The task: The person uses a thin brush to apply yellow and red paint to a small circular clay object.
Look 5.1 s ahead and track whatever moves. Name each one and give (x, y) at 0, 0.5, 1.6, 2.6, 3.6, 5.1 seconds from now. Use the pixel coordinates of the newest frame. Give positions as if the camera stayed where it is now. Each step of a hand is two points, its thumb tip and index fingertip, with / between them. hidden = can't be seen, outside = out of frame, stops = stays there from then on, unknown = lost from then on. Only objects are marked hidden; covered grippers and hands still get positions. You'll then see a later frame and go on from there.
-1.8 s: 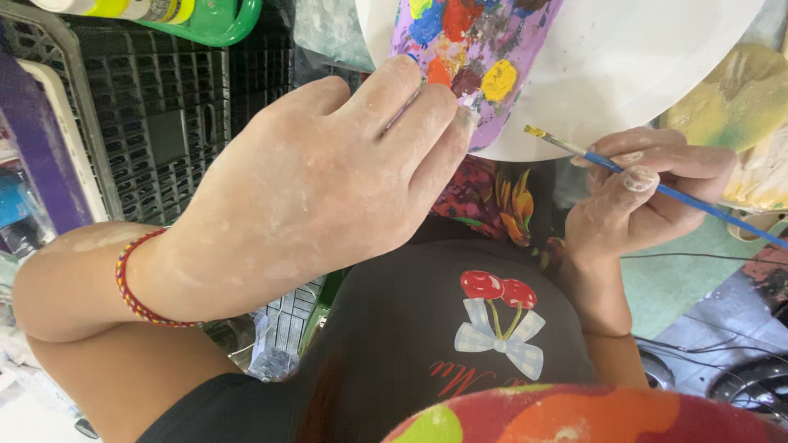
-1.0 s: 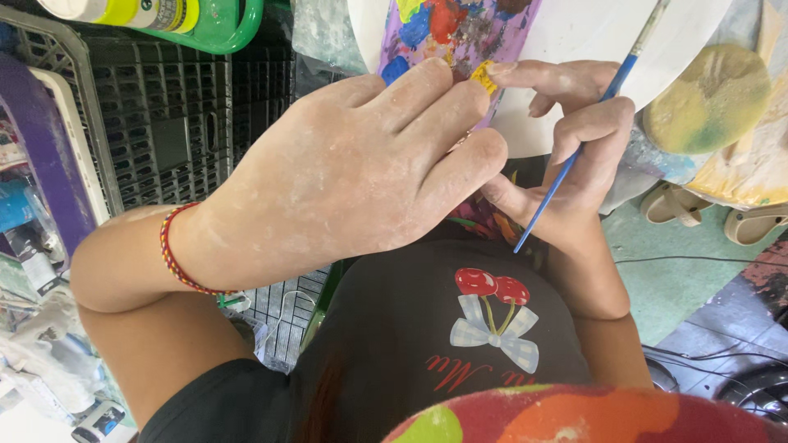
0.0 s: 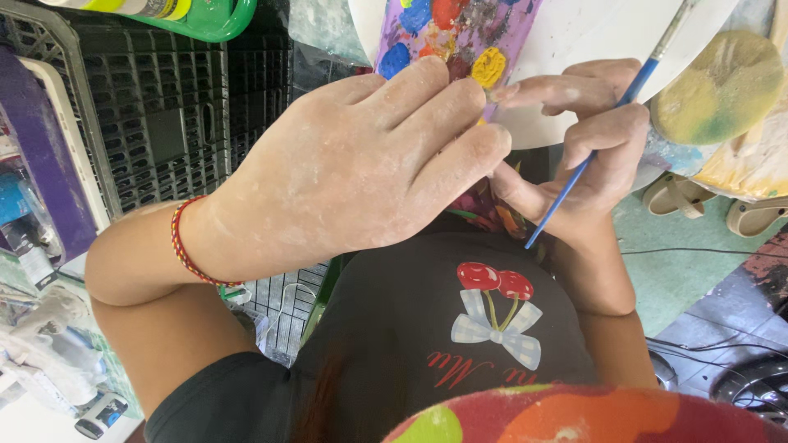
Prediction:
thin blue paintbrush: (616, 117) (618, 118) (599, 118) (623, 145) (587, 204) (583, 207)
small round yellow clay charm with chain: hidden hidden hidden (463, 134) (470, 82) (486, 105)
left hand: (450, 158)/(468, 126) (452, 159)/(466, 134) (462, 195)/(480, 179) (443, 186)/(447, 171) (447, 146)/(438, 135) (451, 139)/(441, 145)
right hand: (479, 151)/(569, 141) (513, 140)/(580, 141) (509, 132)/(566, 139) (608, 151)/(645, 138) (535, 141)/(559, 144) (546, 178)/(592, 156)

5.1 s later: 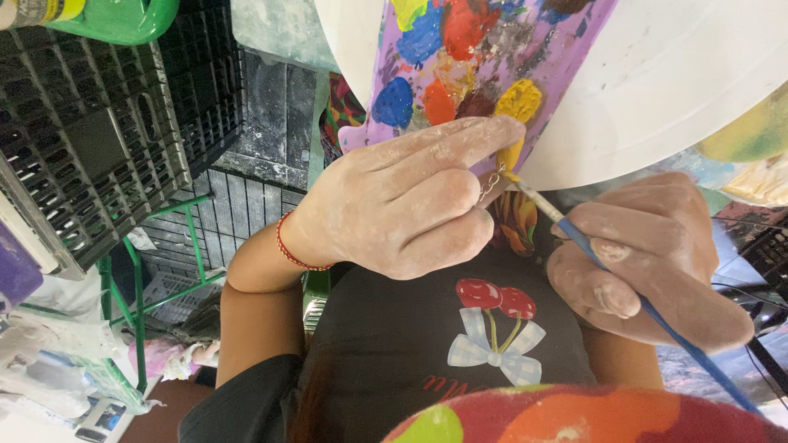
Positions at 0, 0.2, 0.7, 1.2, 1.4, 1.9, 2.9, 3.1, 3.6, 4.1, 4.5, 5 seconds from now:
thin blue paintbrush: (630, 289) (629, 300) (666, 261) (662, 238) (657, 263) (664, 302) (683, 268) (680, 256) (676, 264) (670, 287) (673, 292) (669, 279)
small round yellow clay charm with chain: (510, 150) (510, 152) (519, 135) hidden hidden hidden hidden hidden hidden hidden hidden hidden
left hand: (465, 189)/(455, 201) (465, 188)/(456, 200) (481, 193)/(471, 187) (480, 195)/(483, 187) (484, 196)/(492, 182) (492, 190)/(504, 171) (485, 195)/(498, 177) (485, 192)/(493, 178) (483, 191)/(485, 182) (486, 191)/(494, 178) stops
right hand: (577, 230)/(654, 246) (579, 227)/(679, 267) (706, 301)/(698, 241) (678, 261)/(686, 213) (653, 274)/(684, 225) (631, 260)/(678, 246) (681, 266)/(683, 221) (681, 266)/(679, 219) (677, 268)/(682, 224) (647, 280)/(687, 238) (663, 278)/(685, 246) (651, 271)/(679, 233)

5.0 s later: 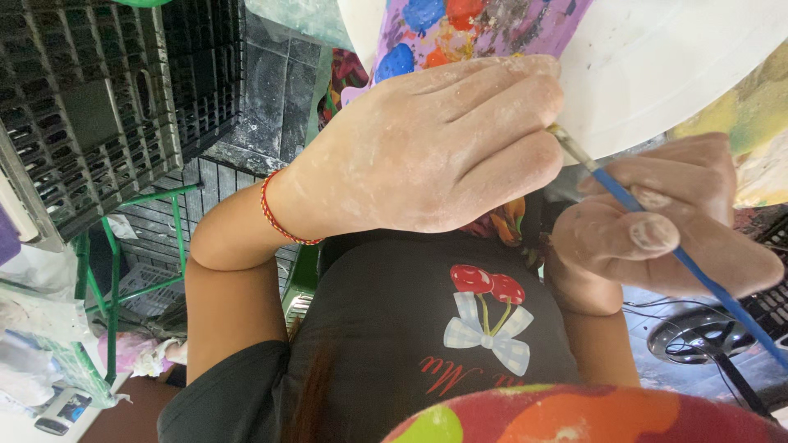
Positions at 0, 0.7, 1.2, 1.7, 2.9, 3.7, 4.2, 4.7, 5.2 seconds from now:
thin blue paintbrush: (672, 246) (671, 255) (644, 266) (646, 264) (657, 214) (656, 280) (612, 262) (616, 265) (658, 259)
small round yellow clay charm with chain: hidden hidden hidden hidden (483, 100) (495, 126) (496, 134) (501, 135) (502, 143)
left hand: (505, 156)/(514, 143) (490, 149)/(521, 121) (506, 136)/(519, 110) (507, 126)/(521, 105) (457, 155)/(445, 147) (461, 166)/(438, 182) (468, 176)/(446, 183) (471, 181)/(449, 186) (465, 178)/(449, 193)
right hand: (657, 236)/(681, 205) (641, 237)/(700, 206) (603, 223)/(651, 215) (627, 222)/(658, 218) (575, 147)/(586, 153) (592, 211)/(618, 202) (569, 224)/(616, 222) (573, 225)/(629, 229) (641, 251)/(692, 217)

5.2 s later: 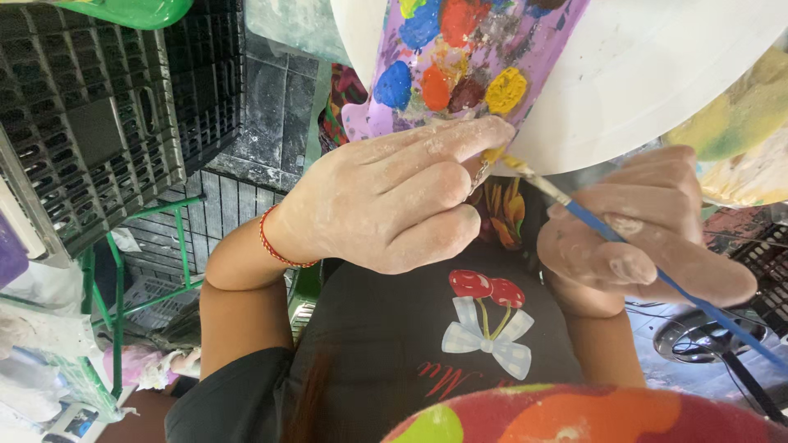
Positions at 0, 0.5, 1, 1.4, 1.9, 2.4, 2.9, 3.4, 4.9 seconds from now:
thin blue paintbrush: (646, 262) (651, 250) (650, 249) (658, 252) (643, 285) (672, 258) (682, 224) (697, 215) (727, 191)
small round yellow clay charm with chain: (492, 154) (496, 157) (496, 158) (501, 159) (500, 161) (502, 160) (511, 163) (522, 175) hidden
left hand: (459, 188)/(443, 203) (463, 188)/(442, 205) (467, 187)/(444, 205) (466, 190)/(443, 207) (469, 190)/(445, 208) (466, 192)/(440, 206) (472, 208)/(456, 210) (481, 203)/(451, 214) (552, 206)/(527, 206)
right hand: (631, 254)/(676, 220) (640, 255)/(653, 211) (639, 250)/(730, 238) (631, 240)/(709, 233) (590, 243)/(619, 229) (686, 265)/(687, 214) (708, 232)/(694, 193) (734, 224)/(699, 188) (611, 201)/(685, 199)

